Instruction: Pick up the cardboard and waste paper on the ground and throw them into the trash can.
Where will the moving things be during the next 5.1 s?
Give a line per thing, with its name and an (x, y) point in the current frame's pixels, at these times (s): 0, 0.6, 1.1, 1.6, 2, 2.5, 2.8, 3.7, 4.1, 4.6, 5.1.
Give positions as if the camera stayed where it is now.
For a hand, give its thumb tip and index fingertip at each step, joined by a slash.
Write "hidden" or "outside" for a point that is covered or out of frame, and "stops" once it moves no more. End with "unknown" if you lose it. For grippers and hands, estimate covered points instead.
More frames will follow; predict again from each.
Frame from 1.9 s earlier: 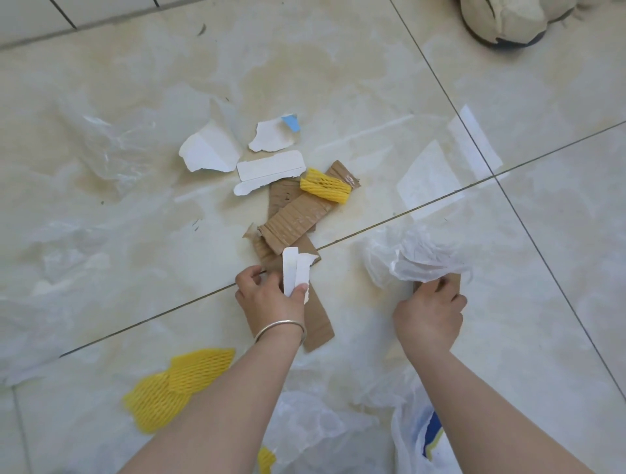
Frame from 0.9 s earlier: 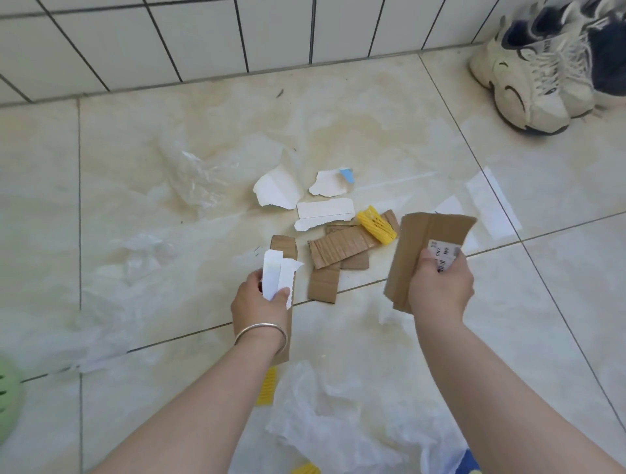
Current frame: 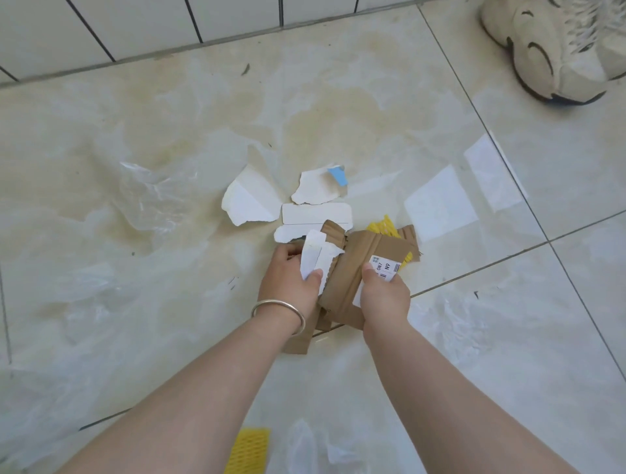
white paper card pieces: (318, 256) (294, 268) (265, 306) (286, 304) (323, 284) (283, 280) (148, 270) hidden outside hidden hidden
long cardboard strip: (311, 318) (303, 331) (303, 355) (314, 357) (318, 367) (293, 366) (187, 380) hidden outside outside outside
cardboard piece with barcode label: (362, 274) (343, 277) (370, 283) (399, 305) (374, 308) (328, 320) (235, 320) hidden outside outside outside
corrugated cardboard strip with tape: (408, 240) (368, 214) (347, 256) (380, 262) (385, 241) (331, 244) (227, 213) hidden outside outside outside
small cardboard piece: (330, 299) (330, 299) (330, 299) (330, 299) (338, 315) (302, 340) hidden hidden hidden hidden hidden
left hand: (315, 263)/(310, 251) (305, 277)/(304, 276) (282, 302)/(285, 300) (298, 306)/(291, 308) (322, 299)/(313, 300) (292, 305)/(299, 311) (170, 291)/(187, 278) unknown
right hand: (365, 262)/(362, 268) (336, 261)/(328, 258) (366, 272)/(347, 268) (390, 287)/(368, 282) (376, 292)/(360, 293) (331, 301)/(322, 303) (237, 289)/(230, 294) unknown

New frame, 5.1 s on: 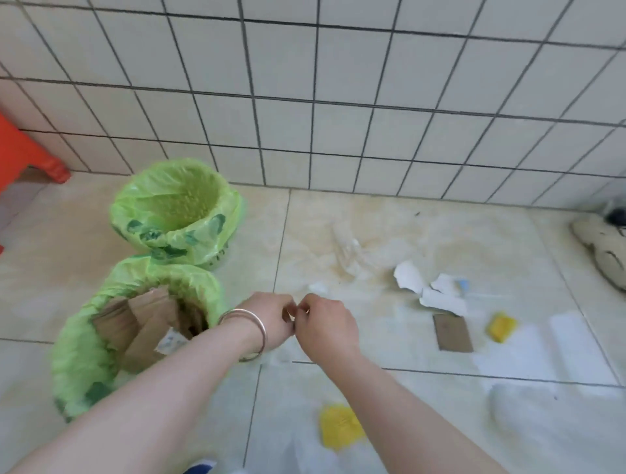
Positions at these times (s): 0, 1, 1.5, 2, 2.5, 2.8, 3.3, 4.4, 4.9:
dark square cardboard piece: (453, 332) (449, 329) (456, 331) (435, 294) (433, 281) (402, 279) (218, 347) hidden (173, 372)
white paper strip with blue back: (443, 302) (452, 305) (451, 295) (421, 271) (416, 262) (391, 248) (194, 296) hidden (152, 359)
torn white paper scrap: (409, 277) (409, 277) (409, 277) (400, 267) (387, 254) (378, 243) hidden hidden hidden
white paper scrap with blue corner: (449, 285) (449, 285) (449, 285) (448, 277) (447, 267) (409, 255) hidden hidden hidden
left hand: (296, 320)/(298, 316) (433, 306)/(444, 289) (438, 290)/(431, 294) (417, 276)/(407, 278) (414, 276)/(407, 252) (379, 269)/(383, 280) (214, 344)/(211, 336) (176, 338)/(172, 315) (317, 436)/(313, 396)
right hand: (305, 305)/(301, 307) (447, 325)/(475, 319) (462, 317)/(462, 318) (444, 282)/(449, 287) (439, 271)/(438, 269) (401, 266)/(404, 266) (227, 316)/(227, 304) (176, 323)/(174, 322) (369, 415)/(370, 402)

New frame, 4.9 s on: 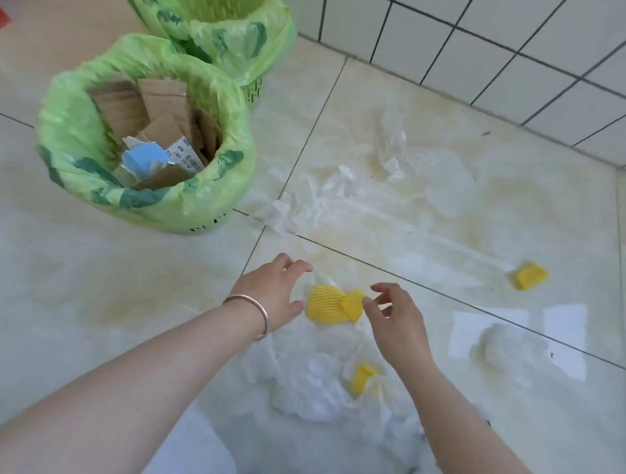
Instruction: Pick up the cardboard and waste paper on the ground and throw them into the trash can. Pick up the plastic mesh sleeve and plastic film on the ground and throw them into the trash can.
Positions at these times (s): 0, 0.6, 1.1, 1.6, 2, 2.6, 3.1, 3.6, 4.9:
wide yellow mesh sleeve: (326, 304) (326, 304) (315, 271) (296, 253) (300, 243) (293, 261) (307, 242) (296, 253) (296, 253)
yellow mesh sleeve: (353, 305) (353, 305) (358, 296) (389, 260) (382, 258) (373, 255) (401, 245) (371, 186) outside
tiny yellow mesh scrap: (364, 377) (364, 377) (370, 361) (377, 344) (368, 302) (362, 293) (357, 286) (351, 258) hidden
whitish plastic film sheet: (308, 379) (308, 379) (320, 320) (315, 298) (309, 275) (290, 280) (312, 264) (327, 186) outside
long translucent plastic film: (389, 410) (389, 410) (419, 345) (399, 347) (390, 303) (342, 273) (367, 249) (360, 224) hidden
left hand: (305, 297)/(311, 263) (301, 384)/(327, 324) (304, 311)/(298, 302) (294, 292)/(300, 263) (294, 250)/(307, 252) (283, 257)/(280, 250) (302, 237)/(307, 231) (340, 199)/(353, 203) outside
right hand: (365, 296)/(370, 286) (327, 423)/(345, 353) (369, 327)/(366, 321) (403, 295)/(414, 266) (391, 263)/(386, 249) (371, 274)/(385, 252) (391, 256)/(385, 245) (367, 202)/(365, 182) outside

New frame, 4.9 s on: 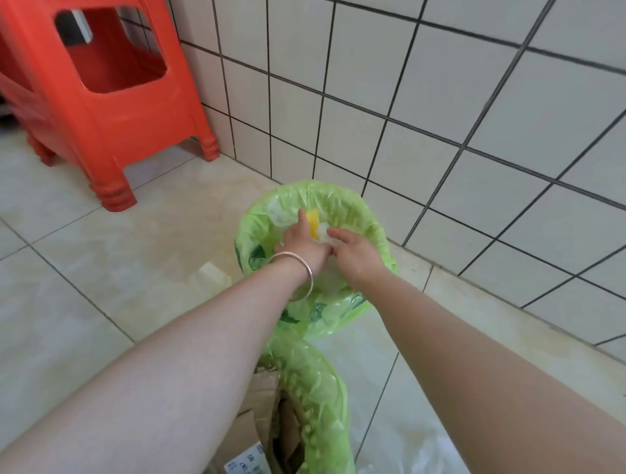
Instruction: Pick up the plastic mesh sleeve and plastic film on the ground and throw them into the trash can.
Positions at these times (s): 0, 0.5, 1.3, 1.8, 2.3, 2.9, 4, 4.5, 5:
left hand: (331, 249)/(300, 210) (339, 249)/(350, 244) outside outside outside outside outside outside outside
right hand: (338, 245)/(328, 226) (372, 256)/(349, 240) outside outside outside outside outside outside outside

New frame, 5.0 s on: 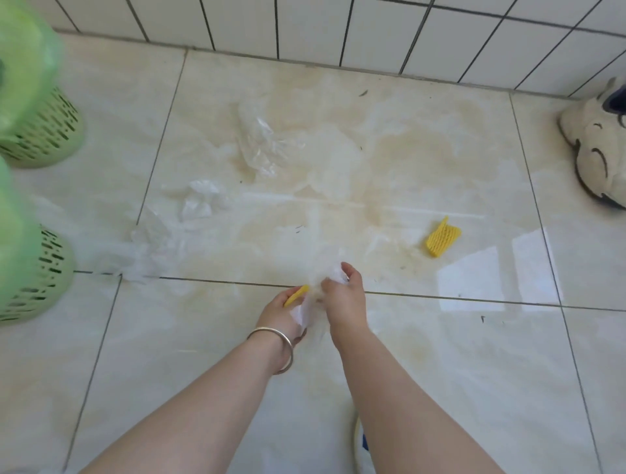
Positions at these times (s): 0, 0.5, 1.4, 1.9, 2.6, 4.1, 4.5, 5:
wide yellow mesh sleeve: (296, 296) (149, 221) outside hidden hidden hidden hidden hidden
crumpled plastic film wad: (333, 276) (205, 238) outside outside hidden outside stops
crinkled clear plastic film: (152, 244) (152, 244) (152, 244) (152, 244) (152, 244) (152, 244) (152, 244) (169, 261)
left hand: (309, 301)/(310, 290) (163, 244)/(204, 251) outside outside outside (131, 252)/(123, 222) (167, 267)/(149, 230) (181, 248)/(181, 255)
right hand: (327, 284)/(335, 264) (185, 273)/(173, 271) outside outside outside (200, 230)/(201, 211) (188, 254)/(185, 222) (195, 258)/(186, 252)

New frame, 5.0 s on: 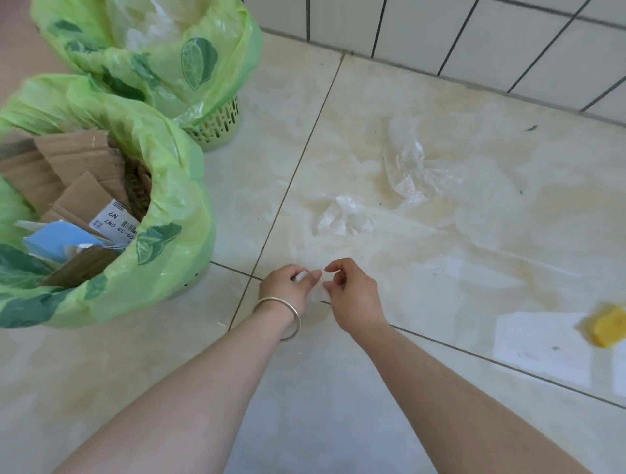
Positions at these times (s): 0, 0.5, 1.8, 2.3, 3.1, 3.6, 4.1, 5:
small yellow mesh sleeve: (609, 326) (609, 326) (521, 250) (397, 212) (414, 187) (401, 101) outside hidden
crinkled clear plastic film: (303, 277) (492, 296) (505, 255) (365, 202) (345, 196) (334, 130) hidden hidden
small clear plastic film: (344, 217) (344, 217) (344, 217) (346, 207) (338, 215) (332, 154) hidden hidden
shiny clear plastic film: (412, 168) (412, 168) (412, 168) (412, 168) (382, 174) (374, 121) hidden hidden
left hand: (320, 267)/(313, 271) (499, 296)/(485, 309) (496, 249)/(493, 245) (370, 200)/(361, 215) (350, 194)/(337, 206) (345, 145)/(345, 146) outside (162, 31)/(173, 40)
right hand: (332, 281)/(324, 273) (512, 298)/(505, 302) (529, 252)/(530, 249) (413, 185)/(414, 178) (411, 174)/(414, 187) (388, 121)/(383, 107) outside (159, 58)/(157, 22)

